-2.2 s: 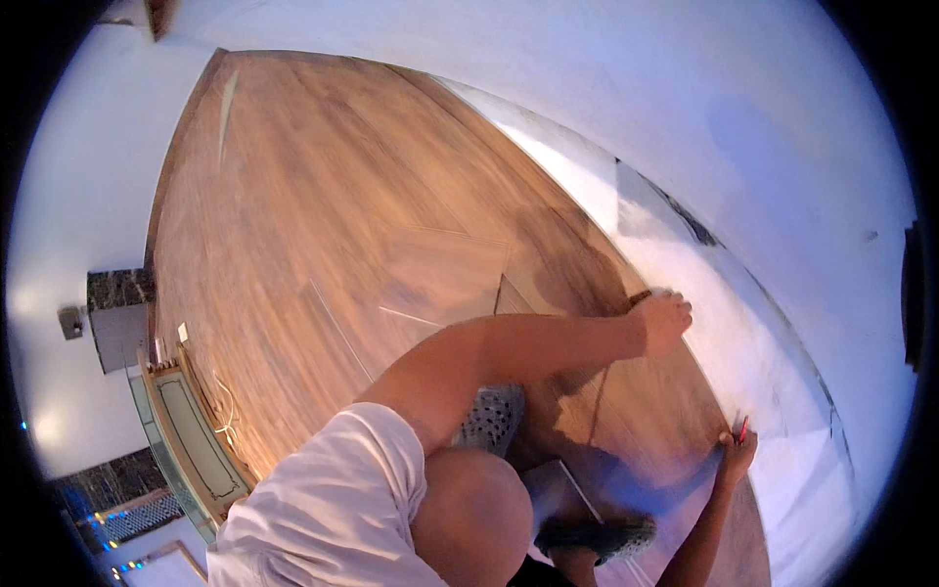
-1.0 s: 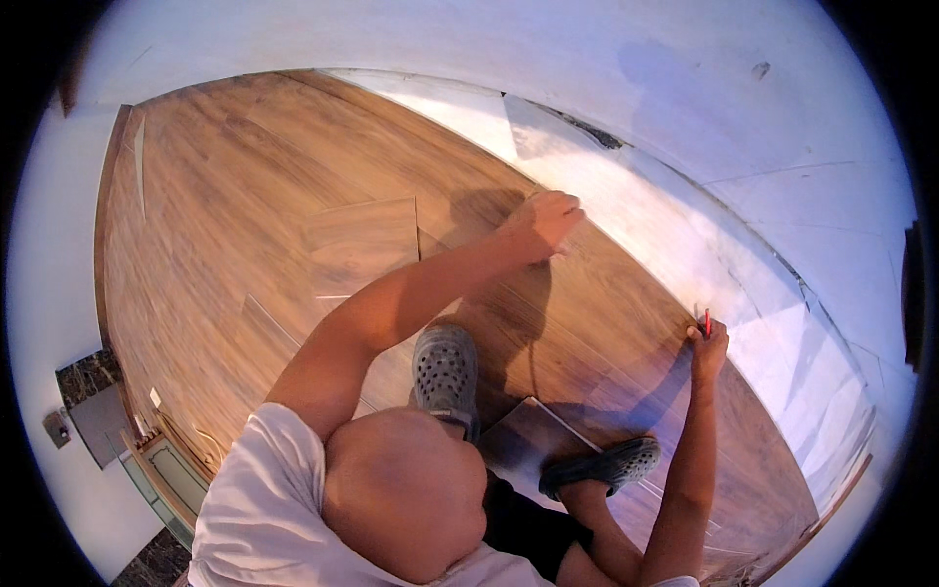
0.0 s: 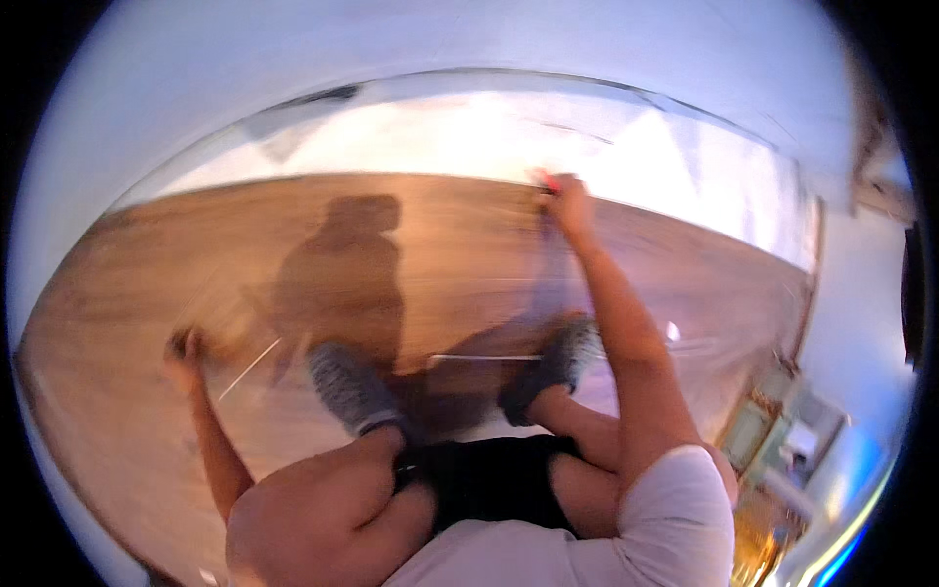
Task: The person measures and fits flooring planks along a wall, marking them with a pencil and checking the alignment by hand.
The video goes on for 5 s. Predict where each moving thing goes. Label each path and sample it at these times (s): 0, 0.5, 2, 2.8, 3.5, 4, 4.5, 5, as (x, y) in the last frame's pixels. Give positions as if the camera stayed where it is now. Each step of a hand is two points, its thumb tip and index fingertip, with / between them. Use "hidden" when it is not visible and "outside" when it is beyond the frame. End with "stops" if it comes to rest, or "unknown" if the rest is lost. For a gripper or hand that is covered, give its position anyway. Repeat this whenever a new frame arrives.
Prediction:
red pencil: (547, 183) (584, 183) (556, 177) (525, 184) (527, 174) (539, 172) (533, 198) (617, 237)
long wood-look plank: (550, 227) (558, 229) (560, 231) (529, 228) (528, 216) (529, 219) (531, 253) (614, 289)
tapered cut plank piece: (205, 220) (205, 220) (205, 220) (205, 220) (214, 191) (222, 210) (200, 281) (217, 353)
left hand: (191, 330)/(185, 329) (206, 217)/(161, 216) (192, 276)/(181, 265) (235, 308)/(208, 277) (241, 212)/(224, 172) (233, 203)/(217, 183) (175, 275)/(168, 256) (199, 340)/(189, 325)
right hand: (542, 199)/(555, 185) (571, 200)/(580, 186) (529, 189)/(540, 171) (524, 196)/(531, 170) (521, 200)/(537, 174) (526, 201)/(548, 177) (533, 214)/(549, 206) (616, 252)/(621, 244)

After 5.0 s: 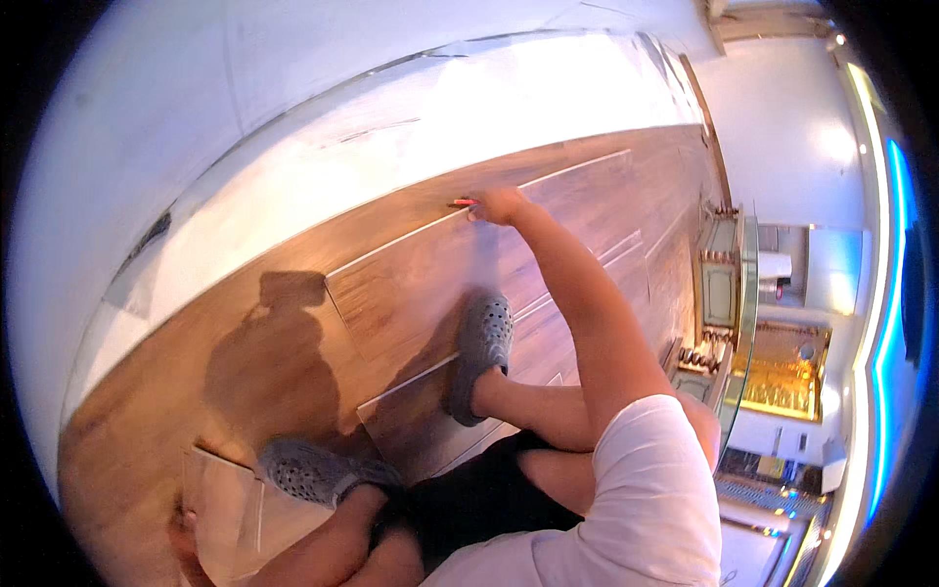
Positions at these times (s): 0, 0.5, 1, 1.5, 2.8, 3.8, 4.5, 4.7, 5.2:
red pencil: (464, 203) (549, 238) (677, 398) (541, 401) (577, 332) (554, 391) (533, 401) (559, 404) (617, 390)
long wood-look plank: (491, 249) (531, 250) stops
long wood-look plank: (536, 338) (536, 338) (536, 338) (495, 371) (495, 328) (538, 377) (573, 365) (581, 373) (595, 377)
long wood-look plank: hidden hidden hidden hidden (474, 429) hidden (521, 321) (521, 335) (519, 346)
tapered cut plank piece: (213, 514) (206, 487) hidden hidden hidden hidden hidden hidden hidden
left hand: (194, 512)/(181, 504) (205, 448)/(194, 434) (338, 406)/(340, 401) (353, 405)/(350, 396) (382, 355)/(375, 308) (359, 410)/(360, 398) (336, 416)/(333, 411) (336, 412)/(328, 414) (318, 359)/(321, 350)
right hand: (470, 217)/(473, 206) (553, 238)/(554, 237) (669, 399)/(668, 390) (541, 407)/(541, 398) (560, 326)/(554, 329) (530, 389)/(525, 399) (520, 395)/(516, 391) (550, 396)/(542, 394) (610, 385)/(603, 382)

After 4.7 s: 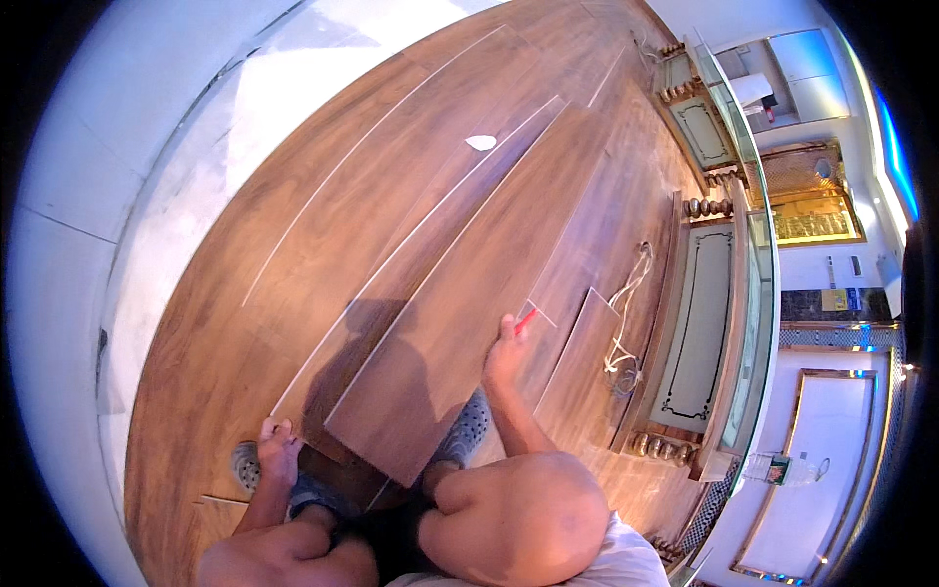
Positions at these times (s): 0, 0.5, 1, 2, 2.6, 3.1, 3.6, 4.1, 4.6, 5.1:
red pencil: (525, 321) (609, 275) (607, 293) (585, 278) (526, 204) (339, 243) (215, 323) (226, 375) (272, 313) (345, 318)
long wood-look plank: (491, 279) (568, 269) (573, 270) (577, 256) (516, 246) stops
long wood-look plank: (418, 264) (373, 282) (288, 321) (305, 285) (322, 291) (191, 406) (160, 403) (170, 408) (188, 353) (217, 350)
left hand: (286, 422)/(281, 426) (226, 382)/(232, 372) (196, 365)/(203, 340) (229, 383)/(201, 337) (198, 448)/(177, 404) (153, 528)/(147, 504) (167, 512)/(161, 499) (180, 496)/(183, 491) (164, 523)/(165, 519) (192, 519)/(193, 512)
right hand: (508, 316)/(501, 318) (597, 273)/(591, 273) (593, 295)/(590, 302) (565, 286)/(575, 268) (505, 196)/(496, 200) (323, 270)/(332, 272) (212, 349)/(222, 349) (223, 392)/(227, 391) (279, 318)/(274, 288) (348, 314)/(341, 305)

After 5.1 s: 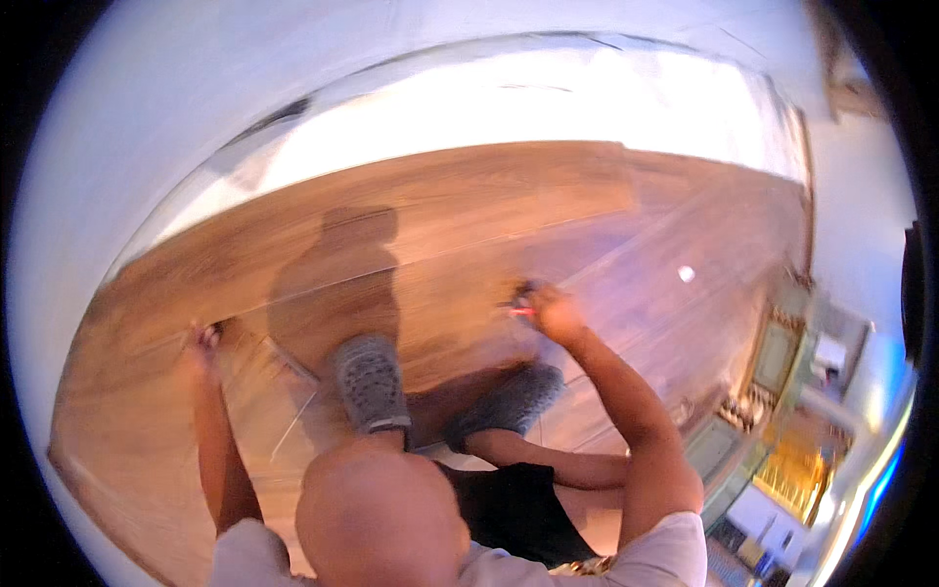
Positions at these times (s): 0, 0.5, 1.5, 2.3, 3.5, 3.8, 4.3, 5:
red pencil: (522, 311) (529, 162) (506, 162) (502, 163) (512, 155) (507, 170) (437, 199) (479, 286)
long wood-look plank: (374, 220) (370, 210) (364, 212) (355, 215) (367, 202) (344, 208) stops
tapered cut plank piece: (242, 389) (242, 389) (242, 389) (242, 389) (242, 389) (242, 389) (224, 410) (217, 394)
left hand: (195, 325)/(201, 318) (198, 317)/(204, 318) (186, 256)/(175, 222) (183, 256)/(169, 225) (187, 239)/(177, 217) (219, 302)/(195, 278) (249, 401)/(210, 380) (219, 402)/(203, 382)
right hand: (528, 311)/(528, 300) (529, 173)/(532, 152) (495, 171)/(502, 153) (492, 165)/(503, 152) (503, 157)/(514, 145) (512, 168)/(506, 155) (442, 198)/(431, 190) (483, 294)/(478, 288)

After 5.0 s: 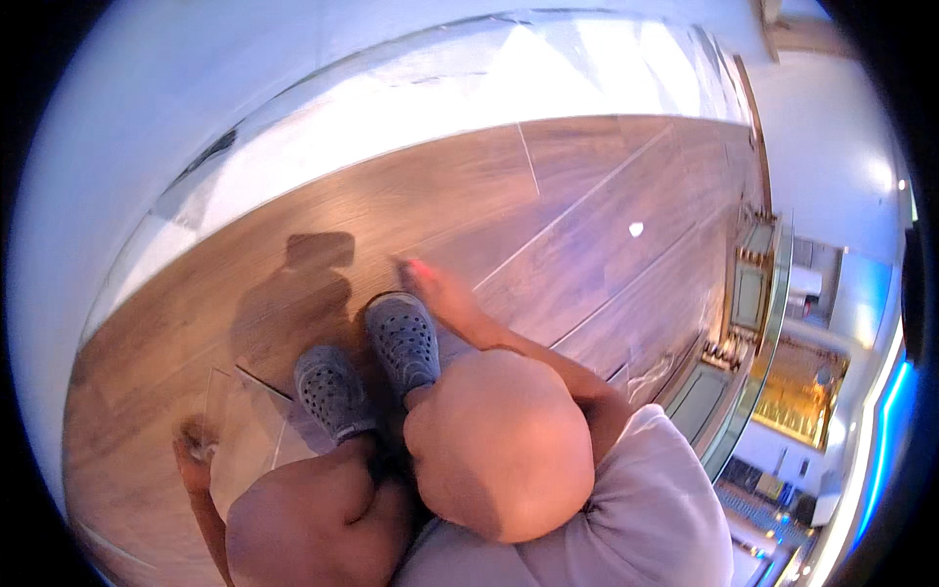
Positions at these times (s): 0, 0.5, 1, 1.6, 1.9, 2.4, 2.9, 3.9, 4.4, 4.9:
red pencil: (414, 270) (527, 320) (542, 334) (589, 220) hidden hidden hidden (511, 73) (481, 44) (466, 28)
long wood-look plank: (587, 257) (587, 257) (630, 235) (521, 230) (482, 228) (465, 231) hidden (189, 264) (196, 236) (188, 233)
tapered cut plank piece: (205, 433) hidden hidden hidden hidden hidden hidden (220, 451) stops
left hand: (209, 441)/(191, 424) (413, 308)/(419, 283) (470, 297)/(467, 284) (331, 305)/(337, 266) (224, 375)/(233, 339) (251, 300)/(253, 281) (349, 490)/(322, 415) (189, 327)/(195, 317) (194, 303)/(199, 292) (192, 280)/(204, 287)
right hand: (418, 277)/(415, 272) (511, 328)/(510, 337) (527, 328)/(522, 339) (586, 214)/(574, 213) (550, 185)/(538, 169) (792, 214)/(771, 204) unknown

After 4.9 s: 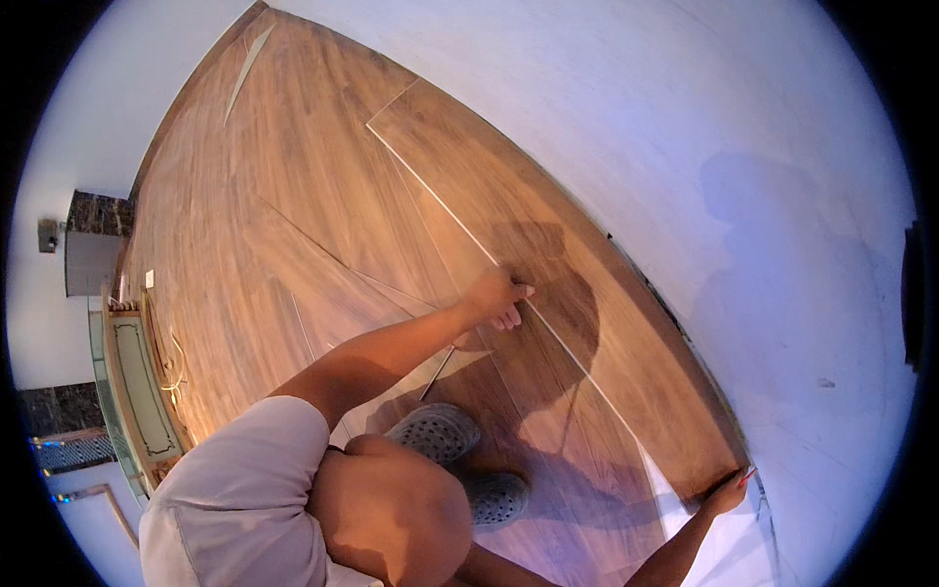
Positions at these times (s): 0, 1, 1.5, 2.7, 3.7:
red pencil: (748, 473) (740, 481) (652, 463) (422, 175) (436, 199)
long wood-look plank: (572, 271) (577, 283) (584, 265) (552, 239) (543, 235)
left hand: (531, 289)/(521, 297) (532, 288)/(511, 283) (543, 293)/(538, 286) (589, 324)/(591, 320) (564, 295)/(566, 290)
right hand: (744, 466)/(739, 471) (733, 465)/(730, 467) (657, 457)/(643, 459) (419, 181)/(423, 175) (432, 217)/(439, 208)

